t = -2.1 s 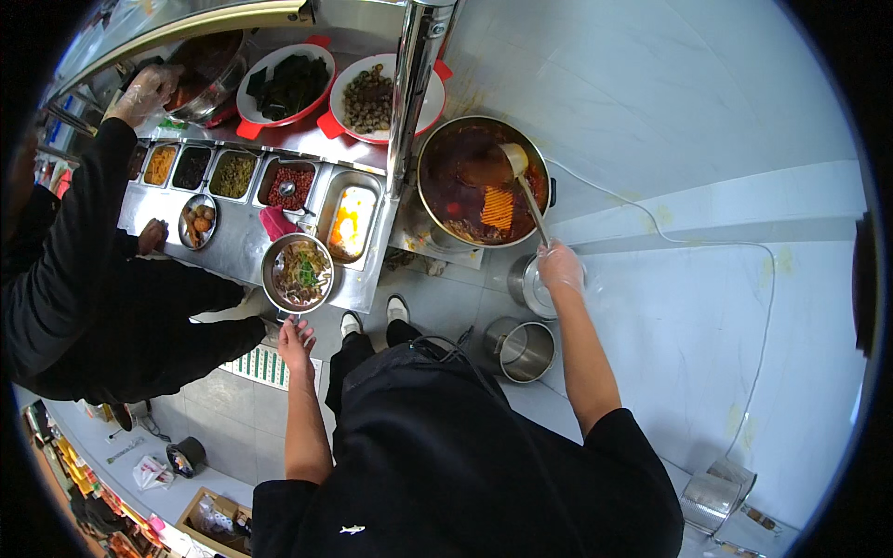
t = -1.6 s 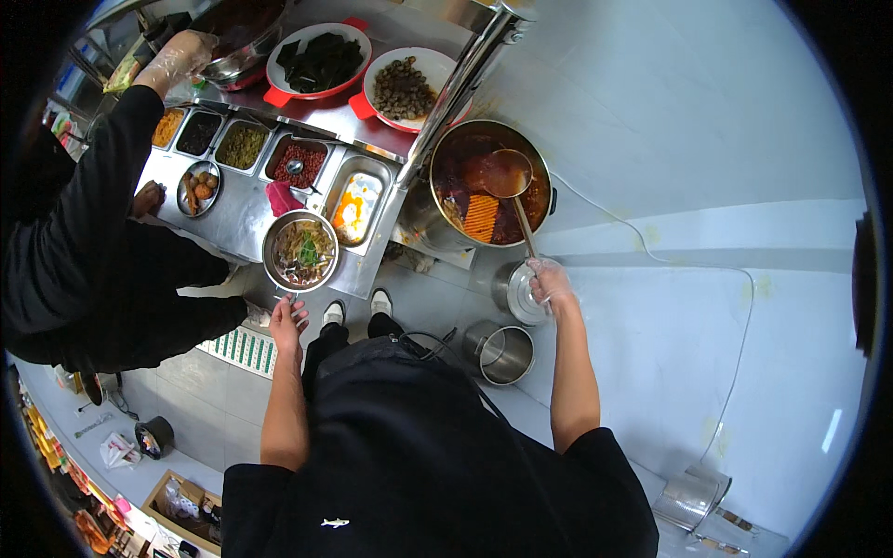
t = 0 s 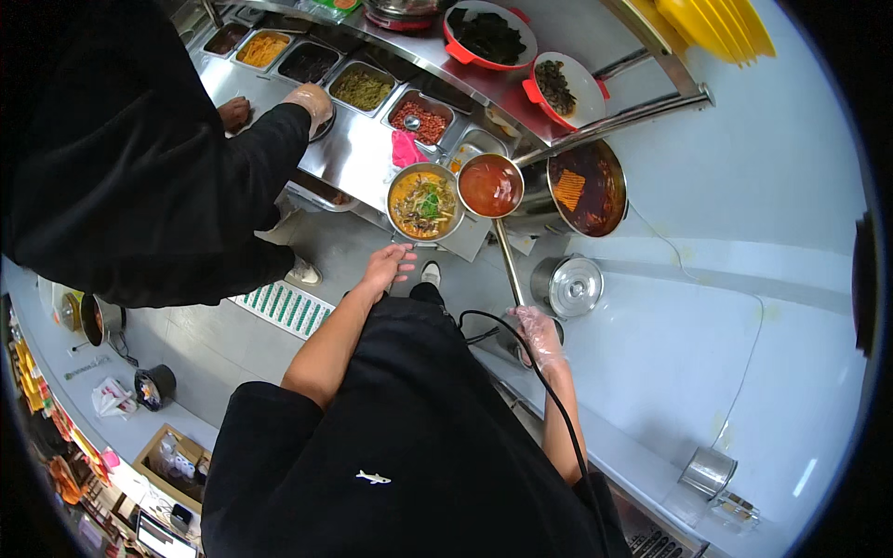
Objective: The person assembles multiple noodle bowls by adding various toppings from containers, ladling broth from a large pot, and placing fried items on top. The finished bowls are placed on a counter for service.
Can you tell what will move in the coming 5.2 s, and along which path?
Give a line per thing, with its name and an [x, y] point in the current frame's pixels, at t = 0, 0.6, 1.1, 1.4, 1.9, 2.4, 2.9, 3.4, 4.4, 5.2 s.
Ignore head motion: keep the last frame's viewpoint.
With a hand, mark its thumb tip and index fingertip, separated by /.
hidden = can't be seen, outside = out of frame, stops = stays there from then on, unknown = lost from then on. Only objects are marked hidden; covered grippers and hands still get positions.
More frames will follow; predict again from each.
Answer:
long-handled steel ladle: [490, 187] [469, 187] [478, 183] [483, 180] [485, 175] [474, 174] [500, 177] [621, 188] [606, 161] [606, 161]
left hand: [402, 248]/[412, 249] [405, 247]/[415, 248] [405, 247]/[413, 248] [405, 247]/[413, 249] [406, 246]/[413, 248] [406, 245]/[413, 247] [403, 247]/[410, 248] [394, 249]/[400, 251] [387, 247]/[391, 245] [395, 254]/[402, 256]
right hand: [522, 310]/[513, 316] [518, 307]/[521, 317] [522, 306]/[526, 311] [526, 307]/[530, 309] [528, 308]/[535, 305] [516, 312]/[530, 299] [525, 314]/[514, 313] [596, 291]/[580, 291] [580, 243]/[582, 245] [409, 144]/[409, 140]

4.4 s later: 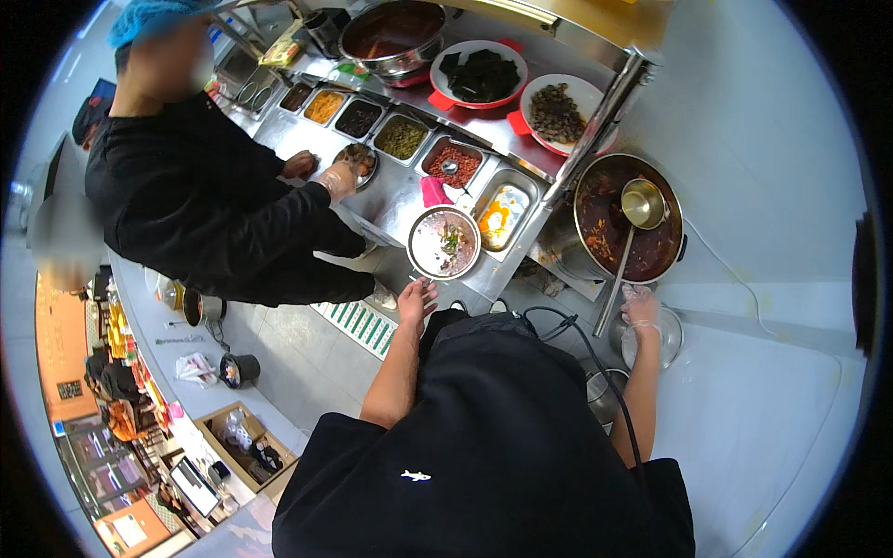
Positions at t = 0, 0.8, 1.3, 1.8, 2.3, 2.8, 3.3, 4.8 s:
pink cloth: [434, 191] [433, 192] [446, 162] [489, 230] [489, 260] [515, 276] [505, 274] [492, 274]
left hand: [421, 281]/[428, 279] [424, 287]/[433, 290] [425, 288]/[433, 295] [427, 284]/[433, 291] [424, 282]/[431, 287] [430, 280]/[435, 278] [431, 277]/[437, 277] [406, 270]/[417, 275]
right hand: [624, 289]/[630, 292] [441, 187]/[444, 183] [450, 172]/[451, 158] [496, 229]/[491, 215] [499, 259]/[483, 247] [515, 269]/[520, 254] [501, 264]/[510, 247] [489, 218]/[490, 218]

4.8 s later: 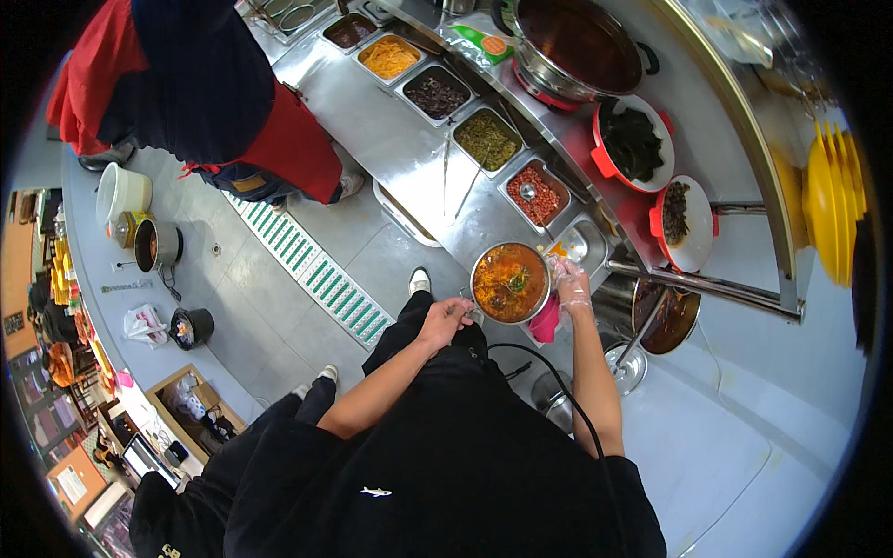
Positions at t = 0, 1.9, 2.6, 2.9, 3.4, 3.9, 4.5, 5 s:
two-handled steel noodle bowl: [509, 283] [386, 136] stops
white plastic storage bin: [405, 216] [405, 216] [406, 190] [408, 189] [408, 187] [405, 187] [398, 185] [392, 195]
handful of fried tofu skins: hidden hidden hidden hidden hidden hidden [464, 191] [445, 189]
left hand: [464, 302]/[472, 309] [327, 142]/[336, 139] [408, 224]/[381, 220] [414, 224]/[386, 214] [416, 225]/[394, 211] [415, 224]/[394, 211] [411, 220]/[392, 210] [390, 270]/[382, 268]
right hand: [556, 265]/[553, 262] [449, 175]/[459, 164] [459, 176]/[479, 170] [508, 161]/[516, 162] [503, 167]/[512, 166] [488, 177]/[500, 179] [459, 183]/[469, 186] [443, 181]/[444, 180]

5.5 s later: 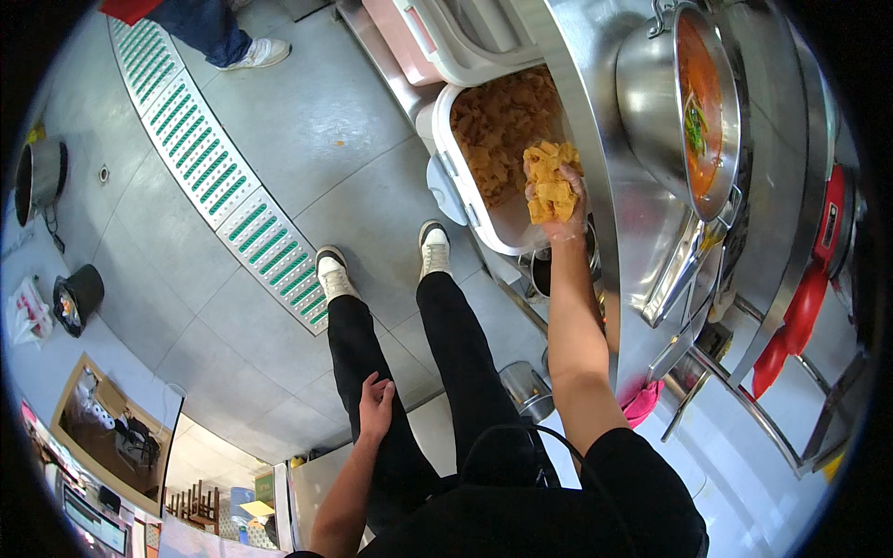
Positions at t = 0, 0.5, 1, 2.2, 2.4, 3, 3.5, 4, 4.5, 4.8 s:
handful of fried tofu skins: [551, 181] [543, 182] [530, 188] [772, 100] [745, 94] [702, 103] stops
left hand: [391, 385]/[377, 373] [396, 381]/[384, 371] [397, 384]/[385, 375] [502, 331]/[502, 269] [493, 332]/[491, 279] [443, 344]/[447, 307] [384, 354]/[393, 333] [402, 353]/[407, 334] [409, 323]/[408, 310] [449, 246]/[417, 217]
right hand: [563, 169]/[545, 150] [554, 167]/[537, 156] [545, 172]/[527, 158] unknown

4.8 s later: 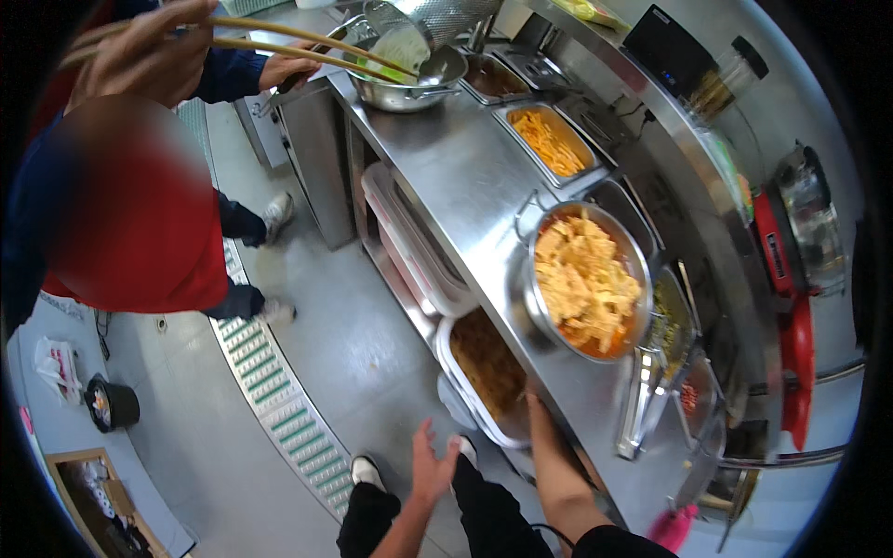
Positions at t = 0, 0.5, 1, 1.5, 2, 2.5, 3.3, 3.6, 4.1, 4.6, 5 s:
handful of fried tofu skins: hidden hidden hidden hidden [501, 444] [647, 351] [604, 269] [595, 271] [592, 281] stops
small piece of fried tofu skin: hidden hidden hidden hidden hidden hidden [598, 196] [598, 196] [582, 206] [515, 187] [487, 213]
left hand: [457, 442]/[430, 421] [482, 431]/[468, 406] [481, 430]/[465, 408] [458, 456]/[442, 437] [423, 536]/[410, 519] [404, 505]/[386, 469] [606, 209]/[592, 192] [584, 195]/[581, 186] [574, 200]/[578, 198] [503, 182]/[495, 178] [475, 215]/[463, 197]
right hand: [514, 370]/[519, 363] [515, 344]/[518, 342] [518, 359]/[521, 358] [524, 387]/[526, 387] [508, 431]/[505, 429] [670, 339]/[667, 320] [627, 291]/[657, 230] [632, 311]/[649, 272] [604, 320]/[634, 294] [602, 335]/[624, 301] [601, 340]/[627, 316]

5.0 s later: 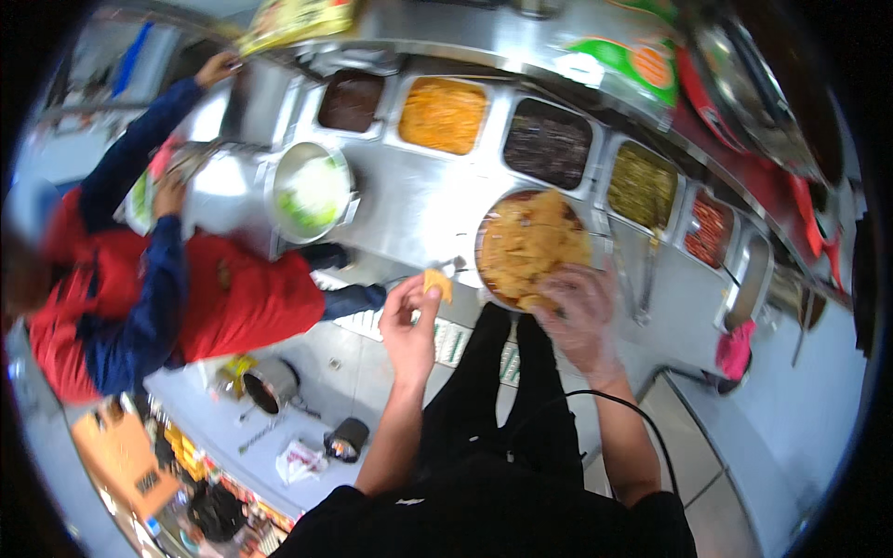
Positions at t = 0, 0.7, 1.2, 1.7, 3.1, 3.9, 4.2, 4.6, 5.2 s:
two-handled steel noodle bowl: [532, 248] [532, 248] [532, 248] [532, 248] [526, 248] [451, 393] [397, 452] [337, 505] [319, 535]
handful of fried tofu skins: [533, 246] [533, 246] [533, 246] [533, 246] [533, 246] [447, 402] [396, 456] [336, 511] [316, 540]
small piece of fried tofu skin: [437, 283] [485, 281] [505, 344] hidden hidden hidden hidden hidden hidden
left hand: [432, 290]/[421, 276] [480, 295]/[475, 279] [499, 347]/[498, 338] [509, 344]/[501, 328] [448, 249]/[452, 249] [408, 424]/[411, 413] [378, 477]/[384, 467] [347, 525]/[350, 518] [338, 547]/[341, 544]
right hand: [541, 307]/[548, 292] [560, 333]/[566, 314] [623, 417]/[626, 409] [618, 460]/[621, 455] [590, 237]/[584, 236] [506, 359]/[499, 344] [410, 413]/[414, 410] [317, 481]/[324, 479] [296, 523]/[299, 520]

